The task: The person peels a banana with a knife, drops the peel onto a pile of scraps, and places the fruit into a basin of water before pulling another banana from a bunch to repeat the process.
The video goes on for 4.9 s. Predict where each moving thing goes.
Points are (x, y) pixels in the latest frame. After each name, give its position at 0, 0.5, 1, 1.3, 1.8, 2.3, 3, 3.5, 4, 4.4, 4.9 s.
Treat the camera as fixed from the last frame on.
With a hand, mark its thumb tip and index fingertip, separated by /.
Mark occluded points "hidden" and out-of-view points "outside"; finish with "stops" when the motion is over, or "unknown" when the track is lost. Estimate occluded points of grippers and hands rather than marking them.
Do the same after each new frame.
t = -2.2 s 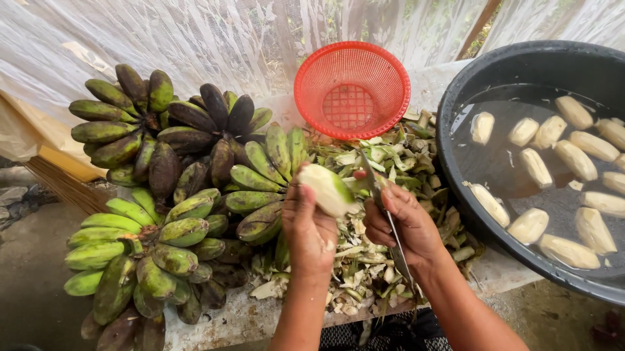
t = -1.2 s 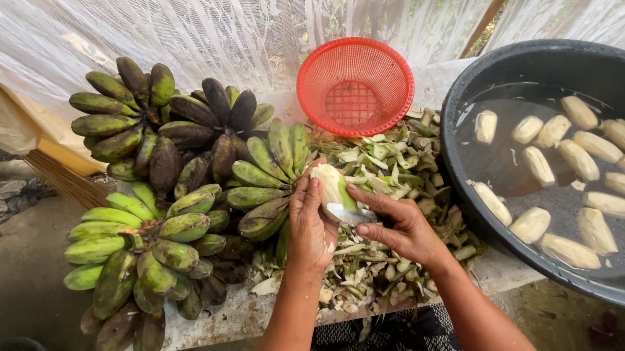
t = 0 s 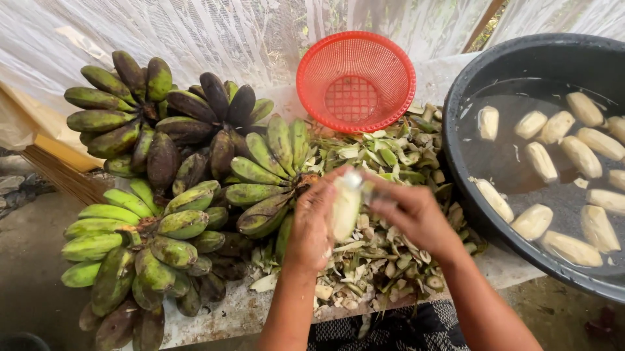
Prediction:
partly peeled green banana: (345, 209) (343, 206) (343, 189) (344, 189) (342, 193) (343, 195) (341, 206) (347, 205) (346, 200) (342, 187) (342, 191)
steel kitchen knife: (367, 192) (367, 212) (372, 230) (363, 230) (360, 222) (367, 223) (413, 208) (365, 214) (407, 221) (364, 230) (366, 225)
left hand: (329, 187)/(349, 172) (329, 188)/(345, 168) (320, 166)/(346, 157) (324, 170)/(343, 161) (326, 172)/(345, 166) (331, 173)/(349, 164) (327, 185)/(347, 173) (337, 187)/(348, 181) (318, 176)/(348, 167) (314, 173)/(332, 158) (315, 177)/(333, 162)
right hand: (371, 207)/(365, 170) (368, 225)/(360, 183) (370, 243)/(372, 188) (357, 248)/(353, 193) (360, 239)/(352, 204) (365, 241)/(360, 189) (411, 174)/(388, 170) (361, 230)/(359, 181) (407, 180)/(371, 174) (360, 244)/(363, 187) (362, 240)/(359, 199)

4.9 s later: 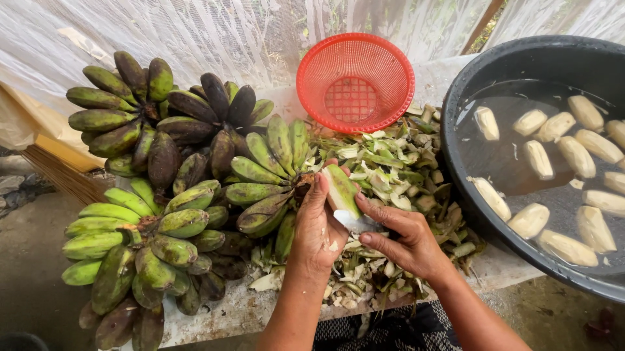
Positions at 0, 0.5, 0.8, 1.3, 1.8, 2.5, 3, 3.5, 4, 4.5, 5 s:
partly peeled green banana: (342, 191) (340, 191) (339, 192) (344, 197) (347, 195) (356, 209) (320, 189) (341, 187) (340, 186) (345, 181) (347, 188)
steel kitchen knife: (365, 225) (368, 219) (367, 219) (378, 233) (365, 212) (384, 232) (412, 212) (359, 212) (359, 208) (370, 224) (374, 220)
left hand: (315, 177)/(332, 162) (316, 184)/(326, 163) (321, 185)/(329, 165) (330, 195)/(332, 173) (336, 201)/(337, 172) (367, 212)/(350, 189) (291, 185)/(309, 161) (325, 189)/(329, 163) (331, 188)/(332, 165) (324, 175)/(334, 151) (328, 179)/(334, 155)
right hand: (361, 240)/(359, 199) (373, 236)/(360, 190) (368, 233)/(360, 192) (380, 221)/(365, 197) (368, 224)/(357, 190) (379, 206)/(365, 191) (403, 175)/(393, 155) (358, 224)/(357, 178) (366, 206)/(364, 176) (368, 239)/(373, 178) (372, 233)/(364, 186)

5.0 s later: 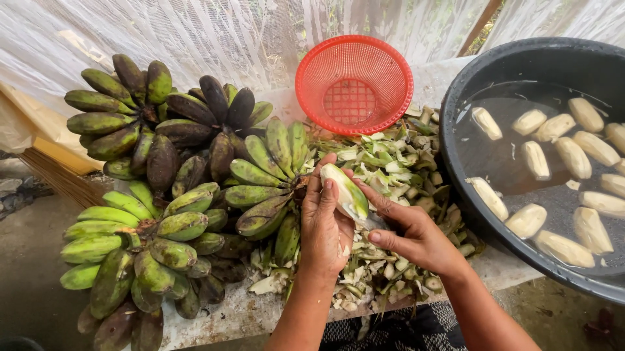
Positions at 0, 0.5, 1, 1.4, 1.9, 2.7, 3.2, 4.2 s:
partly peeled green banana: (345, 191) (341, 192) (342, 192) (339, 192) (345, 197) (349, 200) (353, 201) (341, 192)
steel kitchen knife: (372, 222) (370, 235) (392, 236) (406, 204) (367, 220) (388, 244) (384, 237) (389, 240)
left hand: (326, 182)/(331, 158) (331, 193)/(325, 164) (321, 187)/(331, 160) (315, 187)/(331, 160) (331, 196)/(339, 170) (334, 203)/(342, 172) (363, 214)/(355, 179) (320, 192)/(334, 173)
right hand: (371, 236)/(363, 189) (363, 219)/(360, 186) (391, 213)/(371, 200) (398, 184)/(401, 157) (364, 232)/(360, 189) (380, 224)/(362, 194) (379, 218)/(361, 188) (398, 212)/(365, 196)

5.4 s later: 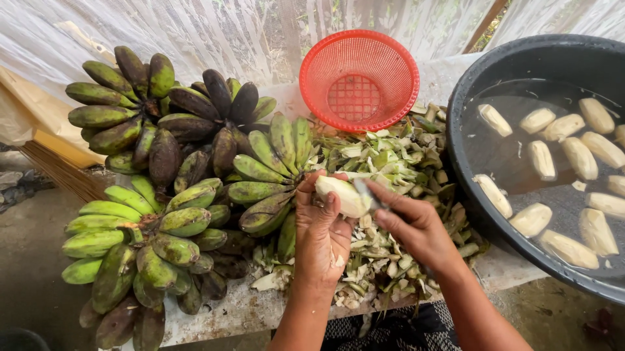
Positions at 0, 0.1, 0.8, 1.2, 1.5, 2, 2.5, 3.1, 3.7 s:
partly peeled green banana: (341, 196) (340, 195) (337, 198) (344, 202) (340, 196) (341, 192) (345, 193) (356, 213) (343, 192)
steel kitchen knife: (376, 203) (393, 219) (368, 229) (376, 206) (373, 227) (416, 230) (373, 233) (423, 220) (370, 223)
left hand: (330, 196)/(319, 175) (326, 195)/(317, 175) (327, 199)/(314, 179) (332, 203)/(322, 182) (329, 200)/(318, 175) (322, 191)/(330, 164) (330, 190)/(338, 163) (343, 203)/(355, 177) (330, 198)/(330, 167)
right hand: (376, 212)/(373, 177) (381, 219)/(378, 181) (369, 241)/(366, 194) (379, 220)/(373, 186) (368, 244)/(364, 196) (408, 214)/(392, 176) (371, 252)/(362, 202) (412, 191)/(400, 168) (366, 238)/(362, 193)

